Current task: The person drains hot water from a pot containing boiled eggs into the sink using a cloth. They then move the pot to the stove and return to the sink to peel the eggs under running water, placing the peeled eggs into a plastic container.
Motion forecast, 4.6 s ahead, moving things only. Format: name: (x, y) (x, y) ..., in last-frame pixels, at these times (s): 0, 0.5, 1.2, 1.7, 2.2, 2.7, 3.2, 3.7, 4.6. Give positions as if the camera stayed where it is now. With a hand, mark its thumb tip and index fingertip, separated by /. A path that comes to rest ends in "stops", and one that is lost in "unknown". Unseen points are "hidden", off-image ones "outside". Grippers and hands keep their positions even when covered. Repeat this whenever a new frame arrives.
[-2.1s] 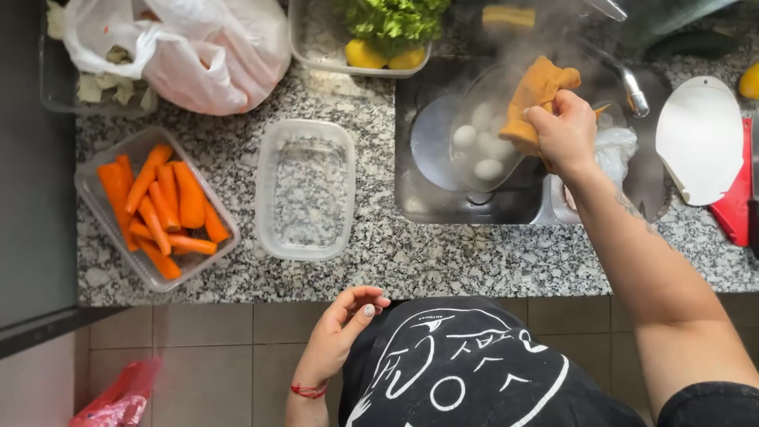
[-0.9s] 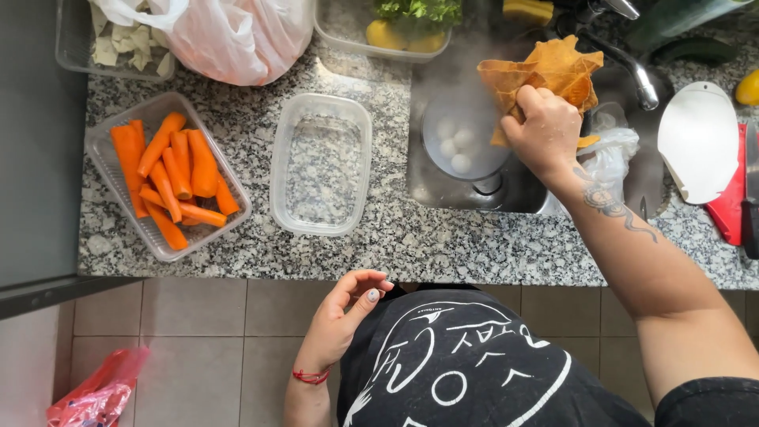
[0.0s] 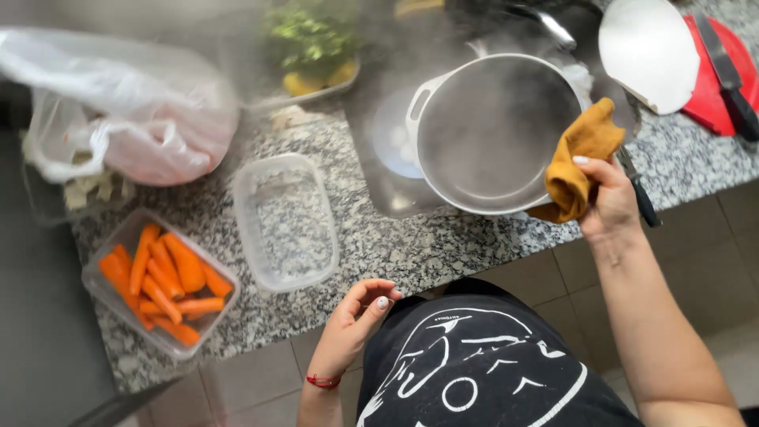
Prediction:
gray metal pot: (498, 134) (722, 177) outside (627, 77) (604, 34) (615, 12) (560, 105) (520, 117) (542, 100)
orange cloth: (579, 160) outside outside (695, 103) (665, 57) (669, 47) (641, 123) (593, 107) (619, 97)
left hand: (385, 299)/(394, 289) (552, 267)/(551, 261) (638, 108)/(621, 114) outside outside (522, 63)/(511, 73) (522, 24)/(519, 29) (513, 3)/(509, 8) (458, 1)/outside
right hand: (578, 163)/(585, 132) outside outside (697, 104)/(693, 88) (663, 62)/(665, 50) (660, 49)/(673, 39) (649, 118)/(642, 112) (587, 103)/(585, 102) (626, 104)/(612, 87)

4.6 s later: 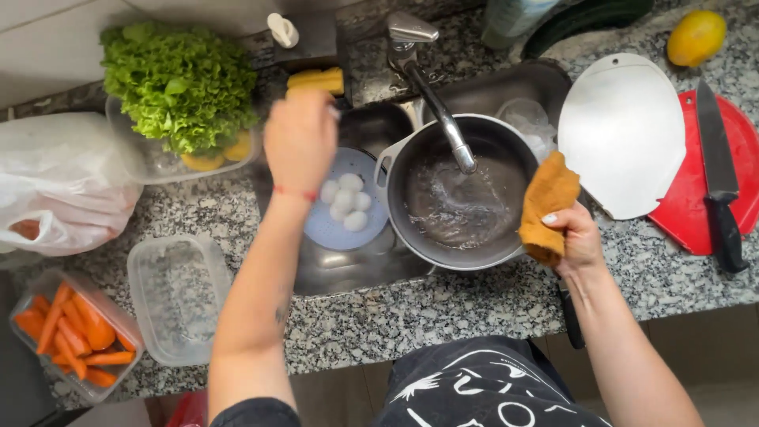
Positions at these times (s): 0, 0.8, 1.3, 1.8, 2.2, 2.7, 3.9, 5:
gray metal pot: (463, 191) (480, 181) (475, 178) (452, 170) (451, 173) (451, 193) (466, 170) (499, 202)
orange cloth: (547, 206) (557, 214) (548, 209) (524, 199) (524, 207) (524, 212) (538, 206) (581, 236)
yellow sponge: (315, 82) (324, 82) (429, 158) (479, 224) (476, 235) (445, 125) (476, 229) (371, 65)
left hand: (327, 109)/(326, 104) (307, 83)/(304, 87) (429, 177)/(439, 177) (492, 207)/(492, 201) (492, 233)/(505, 209) (456, 155)/(465, 147) (474, 235)/(488, 225) (407, 64)/(438, 25)
right hand: (550, 219)/(544, 190) (559, 224)/(562, 207) (551, 223)/(555, 196) (523, 213)/(530, 185) (526, 219)/(530, 188) (526, 227)/(527, 201) (543, 223)/(547, 188) (585, 252)/(595, 217)

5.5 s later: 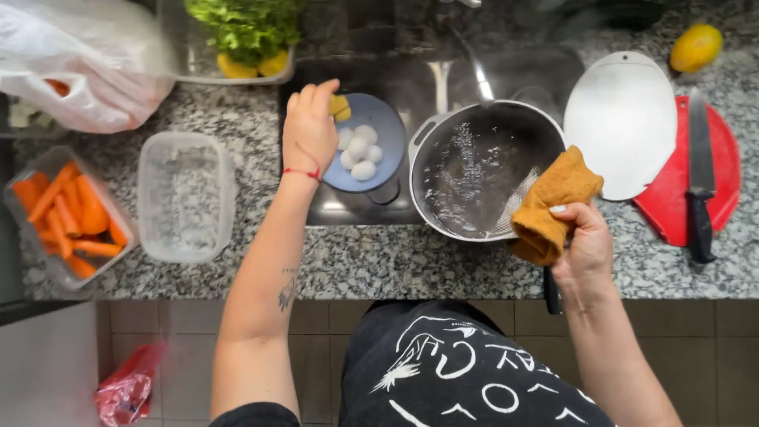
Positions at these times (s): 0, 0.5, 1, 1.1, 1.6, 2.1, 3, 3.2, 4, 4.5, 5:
gray metal pot: (487, 171) (420, 176) (392, 163) (388, 159) (376, 113) (378, 115) (413, 184) (425, 189) outside outside outside
orange cloth: (554, 204) (462, 207) (409, 163) (401, 154) (378, 117) (388, 127) (451, 220) (471, 236) outside outside outside
yellow sponge: (338, 108) (278, 149) (259, 157) (254, 157) (253, 158) (254, 160) (389, 6) (385, 4) hidden hidden hidden
left hand: (317, 115)/(335, 85) (262, 159)/(276, 137) (246, 164)/(258, 146) (242, 164)/(253, 146) (244, 168)/(251, 147) (244, 170)/(250, 147) outside (372, 10)/(379, 15) (616, 177)/(614, 163) outside outside
right hand: (557, 214)/(569, 183) (443, 209)/(456, 205) (376, 159)/(384, 162) (371, 149)/(378, 162) (311, 142)/(326, 153) (327, 149)/(336, 165) (422, 210)/(443, 209) (452, 222)/(474, 221) outside outside outside

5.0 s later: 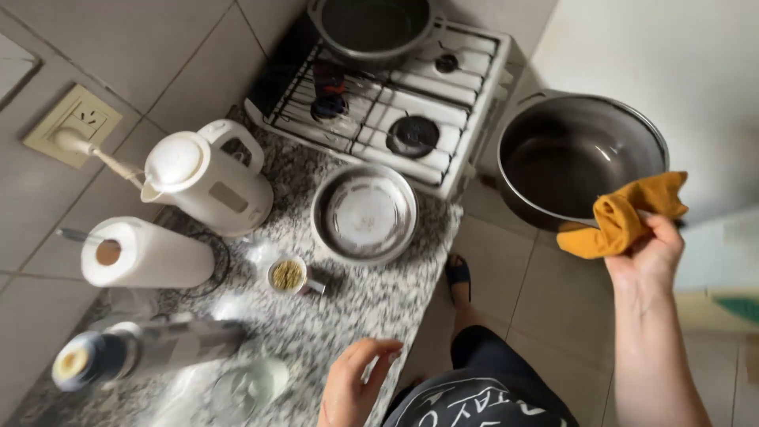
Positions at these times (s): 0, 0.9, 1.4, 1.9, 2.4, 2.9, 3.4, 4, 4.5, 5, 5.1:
gray metal pot: (581, 161) outside (369, 18) (375, 13) (382, 9) (388, 5) stops
orange cloth: (623, 216) (426, 2) (420, 32) (414, 145) (407, 305) (318, 376) stops
small red and black object: (328, 83) (328, 83) (328, 83) (328, 83) (328, 83) (328, 83) (328, 83) (323, 67) (295, 78) (295, 78) (298, 96)
left hand: (388, 353)/(400, 346) (435, 184)/(432, 171) (448, 183)/(443, 176) (422, 181)/(418, 173) (414, 315)/(389, 301) (342, 386)/(319, 386) (414, 301)/(405, 289) (412, 316)/(403, 307) (410, 315)/(400, 306) (419, 328)/(408, 320) (423, 333)/(412, 325)
right hand: (642, 216)/(649, 198) outside (430, 2)/(418, 12) unknown

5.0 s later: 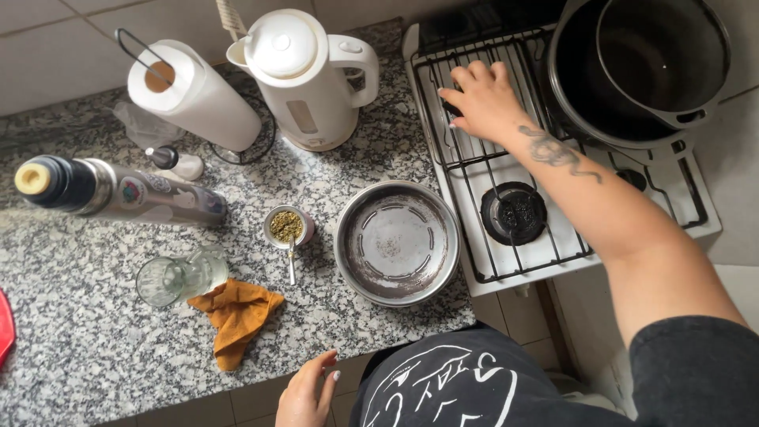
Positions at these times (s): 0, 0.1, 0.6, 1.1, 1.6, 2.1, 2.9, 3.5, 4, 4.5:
orange cloth: (236, 317) (236, 317) (236, 317) (236, 317) (236, 317) (236, 317) (213, 338) outside hidden hidden
small red and black object: (453, 107) (450, 107) (465, 112) (489, 98) (488, 88) (487, 97) hidden hidden hidden hidden
left hand: (334, 373)/(337, 354) (334, 379)/(335, 359) (334, 385)/(336, 362) (335, 393)/(335, 371) (338, 394)/(337, 372) (335, 388)/(332, 369) outside outside outside outside
right hand: (456, 123)/(449, 94) (462, 115)/(460, 95) (448, 101)/(450, 92) (501, 99)/(502, 89) (509, 89)/(504, 77) (549, 78)/(542, 29) (243, 338)/(215, 326) outside outside outside

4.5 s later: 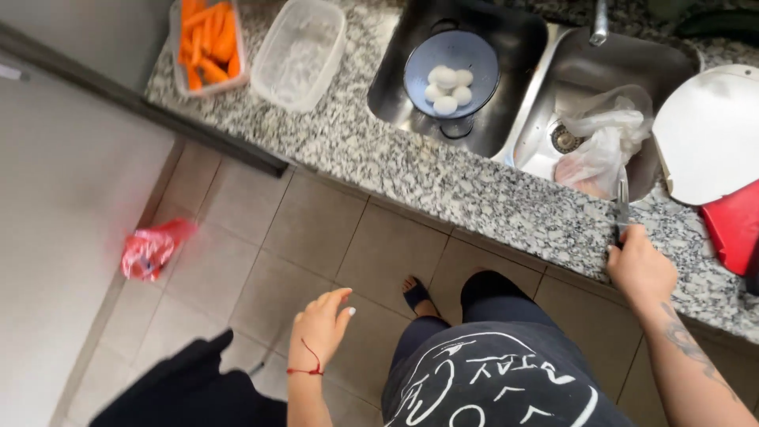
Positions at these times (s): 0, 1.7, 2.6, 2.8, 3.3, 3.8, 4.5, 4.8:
empty clear plastic container: (299, 53) (299, 53) (299, 53) (299, 53) (299, 53) (299, 53) (299, 53) (310, 39)
small black-handled knife: (623, 211) hidden (623, 185) (623, 185) (623, 185) (623, 185) hidden hidden
left hand: (349, 308)/(350, 292) (255, 29)/outside outside (359, 86)/(386, 51) (433, 126)/(450, 106) (396, 169)/(399, 149) (249, 96)/(253, 81) (164, 79)/(150, 66)
right hand: (617, 248)/(625, 243) (461, 152)/(487, 136) (485, 200)/(503, 184) (496, 212)/(505, 205) (603, 212)/(614, 201) (589, 138)/(595, 136) (362, 90)/(371, 73) (301, 62)/(328, 62)

